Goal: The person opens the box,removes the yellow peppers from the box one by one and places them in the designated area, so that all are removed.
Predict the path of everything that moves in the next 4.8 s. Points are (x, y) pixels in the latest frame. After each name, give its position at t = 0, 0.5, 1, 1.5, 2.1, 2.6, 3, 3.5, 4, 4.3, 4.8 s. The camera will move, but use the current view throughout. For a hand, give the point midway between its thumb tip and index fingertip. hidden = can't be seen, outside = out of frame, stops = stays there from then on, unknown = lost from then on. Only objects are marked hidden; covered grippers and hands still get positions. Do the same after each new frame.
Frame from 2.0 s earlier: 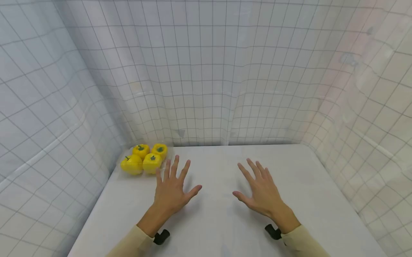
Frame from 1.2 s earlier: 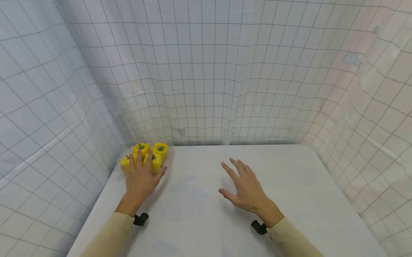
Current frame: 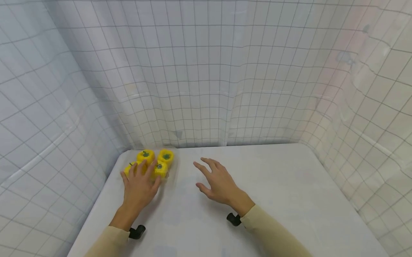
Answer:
clear plastic clamshell box: (151, 166) (158, 170) (166, 174) (172, 175) (183, 177) (192, 178) (196, 179) (204, 180) (210, 181) (214, 182) (221, 183)
yellow bell pepper: (160, 170) (167, 174) (174, 179) (181, 181) (191, 183) (199, 185) (205, 186) (211, 187) (219, 188) (223, 190) (231, 191)
yellow bell pepper: (166, 157) (174, 161) (182, 165) (188, 166) (198, 168) (206, 169) (211, 170) (218, 172) (224, 173) (227, 173) (233, 174)
left hand: (151, 168) (157, 172) (166, 176) (171, 179) (179, 182) (187, 185) (191, 187) (195, 189) (193, 189) (193, 189) (198, 192)
right hand: (189, 174) (176, 176) (171, 181) (178, 183) (187, 185) (196, 188) (201, 188) (208, 189) (216, 191) (222, 192) (231, 193)

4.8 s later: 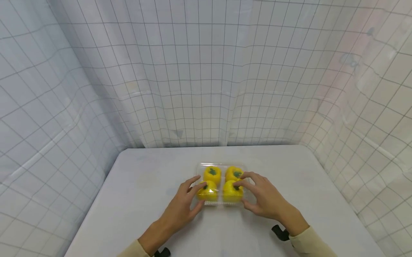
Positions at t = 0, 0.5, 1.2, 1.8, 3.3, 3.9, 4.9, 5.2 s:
left hand: (199, 192) (202, 194) (198, 192) (195, 192) (193, 195) stops
right hand: (231, 193) (235, 193) (222, 192) (206, 194) (196, 203) stops

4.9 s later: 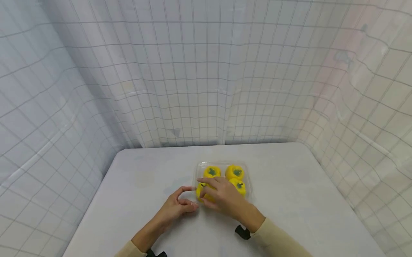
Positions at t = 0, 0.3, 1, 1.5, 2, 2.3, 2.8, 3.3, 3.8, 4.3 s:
right hand: (195, 197) (195, 200) (203, 201) (209, 200) (214, 200) (219, 198) (223, 194) (227, 193) stops

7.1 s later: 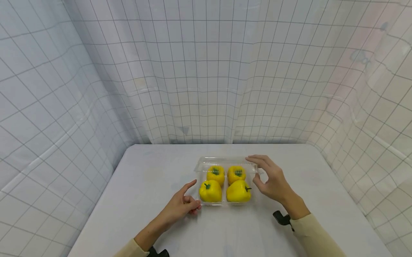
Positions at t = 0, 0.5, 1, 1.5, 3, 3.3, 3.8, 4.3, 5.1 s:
left hand: (192, 190) (192, 190) (193, 190) (194, 189) (199, 185) stops
right hand: (244, 166) (247, 157) (244, 150) (243, 148) (234, 168) (235, 184) (233, 191) (234, 188) (235, 184)

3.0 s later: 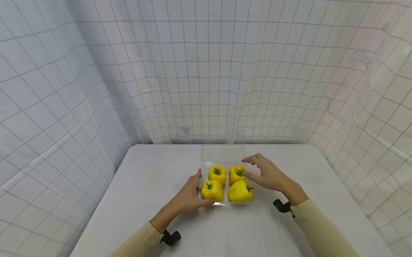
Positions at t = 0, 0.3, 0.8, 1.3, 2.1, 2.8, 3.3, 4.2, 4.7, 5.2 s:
yellow bell pepper: (240, 191) (240, 191) (240, 191) (242, 190) (243, 187) (249, 179) (254, 172) (261, 167) (264, 171) (265, 173)
right hand: (236, 168) (236, 184) (235, 191) (235, 188) (237, 184) (242, 176) (246, 169) (254, 165) (255, 169) (255, 171)

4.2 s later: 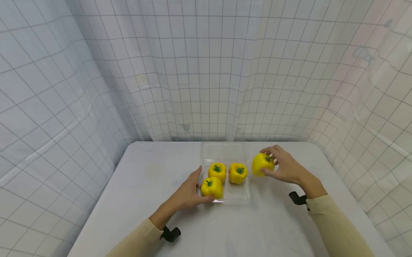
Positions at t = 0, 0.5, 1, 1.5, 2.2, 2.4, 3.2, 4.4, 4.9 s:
right hand: (254, 162) (255, 166) (255, 169) (254, 169) (255, 168) (254, 168) (249, 167) (236, 168) (227, 171)

